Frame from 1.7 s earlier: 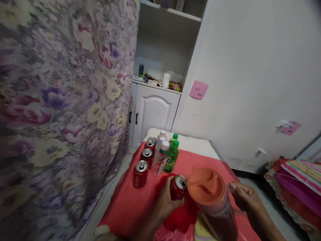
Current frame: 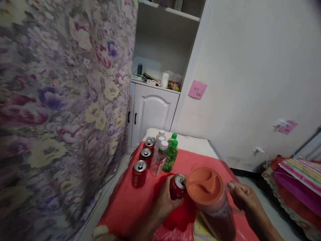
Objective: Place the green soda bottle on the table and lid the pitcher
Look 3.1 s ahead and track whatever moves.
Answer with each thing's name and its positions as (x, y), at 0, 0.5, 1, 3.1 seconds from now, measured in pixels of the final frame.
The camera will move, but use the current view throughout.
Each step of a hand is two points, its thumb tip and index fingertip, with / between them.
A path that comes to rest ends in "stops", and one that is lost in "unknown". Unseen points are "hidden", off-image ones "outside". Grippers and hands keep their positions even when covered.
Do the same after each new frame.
clear pitcher with orange lid: (210, 200) (216, 202) (223, 204) (221, 185)
red drink can: (178, 187) (182, 188) (181, 185) (184, 189)
left hand: (183, 201)/(179, 178) (186, 203)/(181, 179) (184, 199)/(180, 175) (190, 204)/(183, 179)
right hand: (228, 182)/(242, 197) (238, 187)/(248, 203) (249, 192)/(257, 210) (189, 221)/(192, 199)

